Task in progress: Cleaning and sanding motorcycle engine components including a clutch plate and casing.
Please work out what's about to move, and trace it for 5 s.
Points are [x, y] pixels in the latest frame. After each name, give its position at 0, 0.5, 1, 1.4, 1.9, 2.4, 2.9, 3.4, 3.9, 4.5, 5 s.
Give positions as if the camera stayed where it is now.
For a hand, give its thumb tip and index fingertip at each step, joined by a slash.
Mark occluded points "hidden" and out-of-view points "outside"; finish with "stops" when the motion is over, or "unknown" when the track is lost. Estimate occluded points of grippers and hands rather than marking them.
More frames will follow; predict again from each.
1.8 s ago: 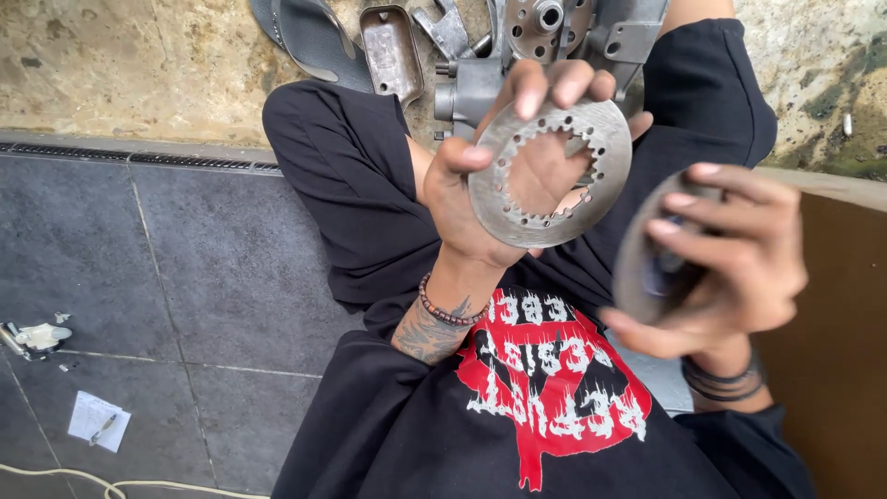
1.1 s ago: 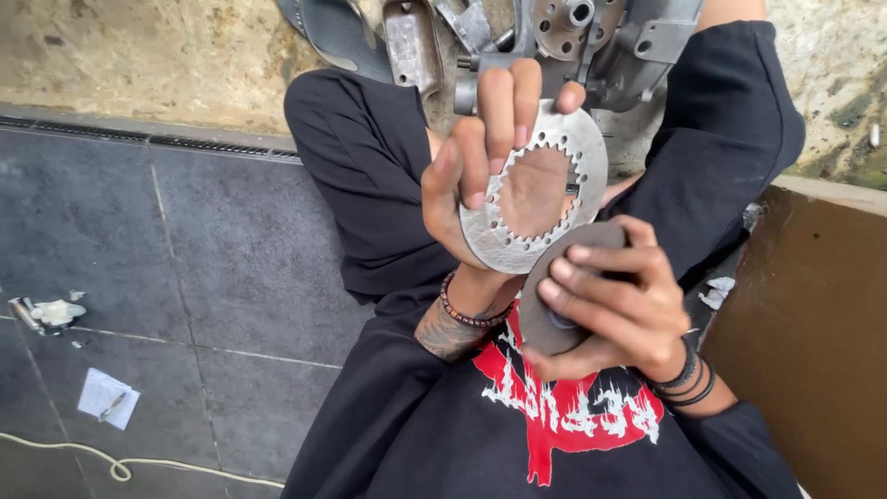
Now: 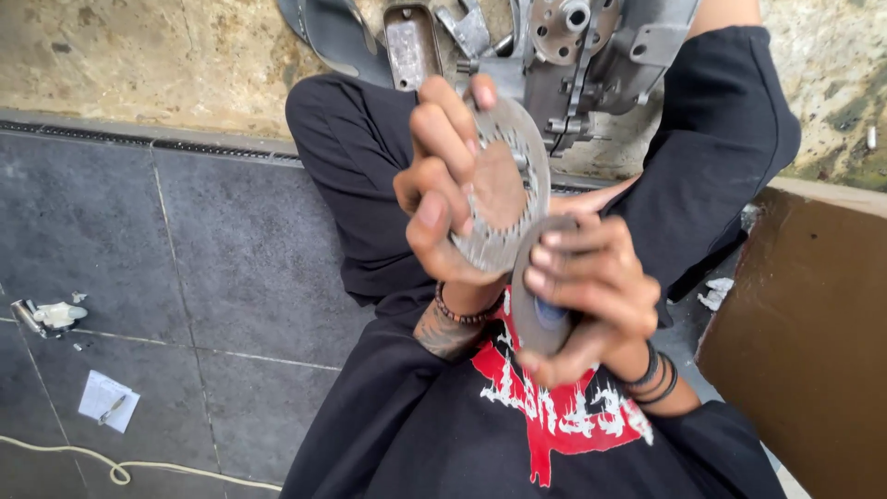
toothed steel clutch plate: [498, 184] [500, 193] [497, 189] [498, 198] [505, 197] [506, 206] [512, 209] [516, 209] [506, 209] [495, 198] [507, 199]
abrasive grinding disc with blue label: [550, 291] [549, 280] [545, 285] [544, 295] [548, 289] [549, 296] [552, 298] [552, 301] [544, 301] [546, 317] [558, 315]
left hand: [439, 199]/[460, 223] [454, 204]/[460, 232] [440, 205]/[455, 230] [451, 209]/[461, 231] [454, 214]/[467, 237] [447, 226]/[463, 246] [459, 232]/[472, 251] [450, 221]/[472, 255] [414, 215]/[454, 245] [413, 200]/[443, 227] [439, 209]/[464, 228]
right hand: [518, 347]/[529, 279] [521, 340]/[530, 264] [516, 342]/[527, 267] [517, 345]/[526, 276] [521, 348]/[531, 271] [519, 352]/[531, 278] [524, 357]/[535, 281] [517, 357]/[534, 285] [505, 359]/[523, 287] [510, 371]/[526, 301] [522, 372]/[538, 300]

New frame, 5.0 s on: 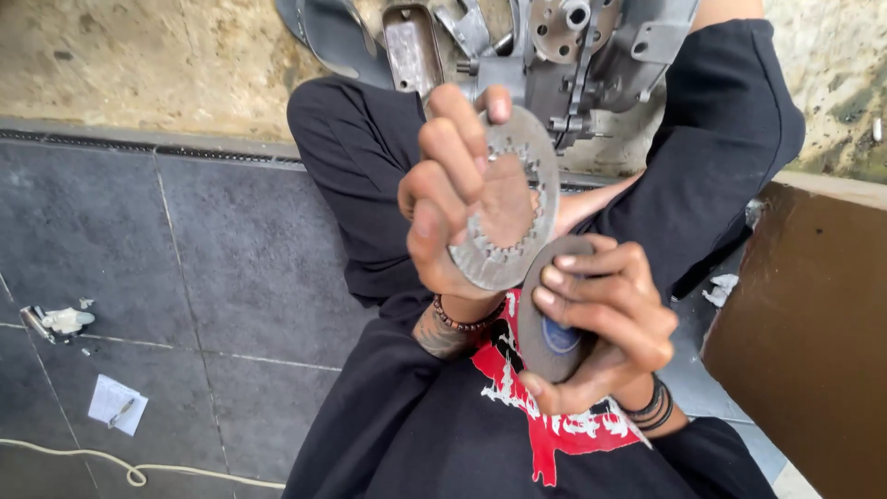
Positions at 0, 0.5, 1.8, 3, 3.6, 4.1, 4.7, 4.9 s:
toothed steel clutch plate: [504, 198] [515, 206] [732, 152] [688, 157] [666, 166] [679, 154] [594, 189] [581, 191]
abrasive grinding disc with blue label: [559, 313] [560, 330] [707, 307] [711, 311] [710, 317] [692, 303] [660, 283] [651, 281]
left hand: [437, 208]/[462, 227] [425, 167]/[442, 215] [633, 212]/[635, 182] [598, 230]/[637, 169] [589, 257]/[617, 201] [598, 203]/[599, 152] [567, 172]/[558, 120] [583, 171]/[577, 130]
right hand: [523, 370]/[538, 298] [533, 387]/[538, 313] [817, 359]/[686, 223] [815, 323]/[688, 242] [822, 355]/[699, 240] [781, 353]/[680, 221] [716, 338]/[612, 232] [704, 333]/[602, 232]

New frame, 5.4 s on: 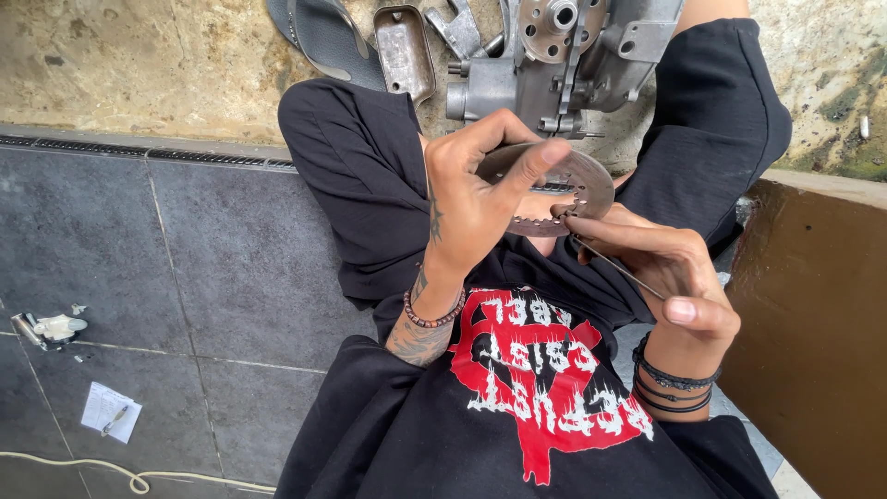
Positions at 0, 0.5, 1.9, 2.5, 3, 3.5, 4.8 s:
toothed steel clutch plate: [543, 191] [584, 168] [538, 199] [512, 188] [501, 212] [501, 196] [504, 167]
abrasive grinding disc with blue label: [619, 269] [668, 273] [639, 265] [600, 260] [578, 287] [564, 306] [553, 277]
left hand: [567, 147]/[538, 164] [544, 160]/[547, 118] [482, 175]/[623, 119] [455, 121]/[469, 141] [436, 199]/[441, 195] [430, 208]/[441, 209] [446, 144]/[447, 144]
right hand: [675, 321]/[576, 226] [754, 281]/[620, 213] [709, 272]/[582, 226] [546, 308]/[577, 248] [541, 341]/[556, 300] [525, 362]/[537, 306] [521, 341]/[527, 273]

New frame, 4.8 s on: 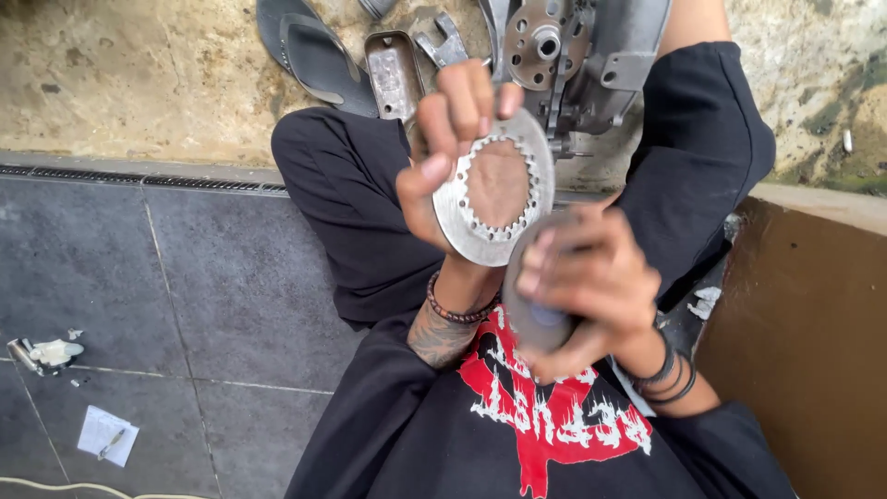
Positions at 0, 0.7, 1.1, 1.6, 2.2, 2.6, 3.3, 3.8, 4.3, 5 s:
toothed steel clutch plate: [496, 184] [505, 217] [504, 214] [496, 206] [487, 191] [504, 207] [497, 172] [559, 217] [514, 222] [484, 179]
abrasive grinding disc with blue label: [547, 288] [570, 287] [580, 279] [578, 279] [564, 271] [572, 264] [609, 259] [623, 206] [511, 172] [459, 104]
left hand: [441, 164]/[442, 163] [505, 122]/[513, 106] [482, 129]/[491, 90] [453, 155]/[443, 103] [441, 143]/[424, 96] [464, 161]/[446, 111] [434, 140]/[429, 83] [565, 170]/[624, 105] [498, 120]/[490, 153] [455, 111]/[467, 139]
right hand: [517, 351]/[522, 285] [534, 339]/[532, 303] [545, 347]/[541, 290] [543, 335]/[548, 282] [525, 328]/[535, 272] [526, 325]/[539, 262] [583, 310]/[605, 241] [583, 252]/[630, 169] [699, 228]/[694, 206] [661, 228]/[673, 190]

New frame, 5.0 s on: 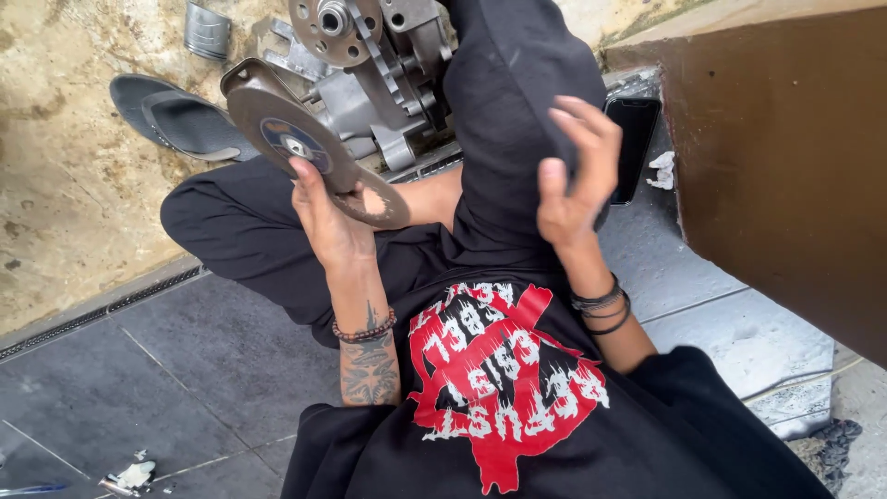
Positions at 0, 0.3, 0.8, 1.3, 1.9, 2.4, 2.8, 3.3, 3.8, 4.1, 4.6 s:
toothed steel clutch plate: [363, 195] [372, 204] [390, 193] [355, 210] [379, 217] [376, 221] [371, 225] [320, 232] [310, 224] [304, 219] [293, 211]
abrasive grinding disc with blue label: [292, 143] [341, 143] [361, 141] [319, 169] [382, 190] [376, 183] [367, 189] [334, 199] [140, 139] [256, 217] [376, 187]
left hand: [288, 154]/[328, 166] [334, 156]/[345, 173] [339, 157]/[327, 135] [284, 176]/[324, 176] [346, 193]/[362, 177] [336, 196]/[358, 178] [331, 196]/[332, 177] [289, 218]/[296, 191] [211, 199]/[231, 148] [169, 197]/[177, 135] [223, 241]/[217, 196]
right hand: [547, 164]/[550, 109] [392, 170]/[381, 124] [408, 162]/[408, 138] [605, 189]/[610, 166] [412, 211]/[395, 133] [412, 194]/[405, 165] [403, 200]/[392, 156] [329, 221]/[383, 117] [148, 233]/[66, 161] [313, 247]/[204, 185] [396, 247]/[311, 196]

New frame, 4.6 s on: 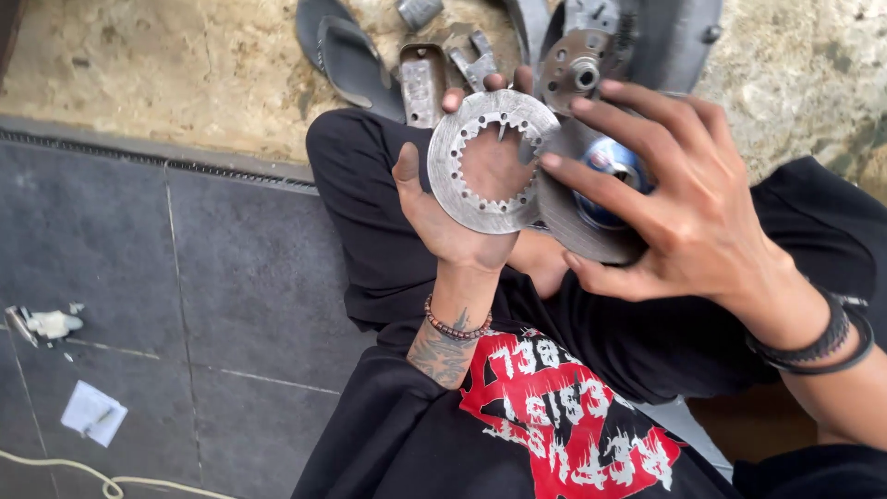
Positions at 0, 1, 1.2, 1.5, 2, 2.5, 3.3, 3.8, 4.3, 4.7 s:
toothed steel clutch plate: [496, 162] [498, 210] [513, 210] [499, 166] [606, 128] [583, 127] [552, 163] [571, 174] [560, 193] [585, 196]
abrasive grinding disc with blue label: [607, 184] [603, 277] [609, 278] [829, 44] [871, 75] outside [664, 202] [707, 193] [680, 226] [737, 200]
left hand: [413, 151]/[443, 111] [439, 231]/[446, 214] [450, 225]/[458, 212] [408, 131]/[445, 85] [525, 111]/[588, 67] [533, 162]/[570, 29] [512, 200]/[483, 119] [524, 218]/[553, 85] [523, 245]/[484, 164] [539, 250]/[510, 162]
right hand: [570, 242]/[549, 160] [578, 348]/[560, 273] [582, 342]/[564, 274] [839, 106]/outside outside outside [656, 196]/[684, 158] [701, 181]/[754, 140] [679, 217]/[714, 179] [728, 191]/[790, 149]

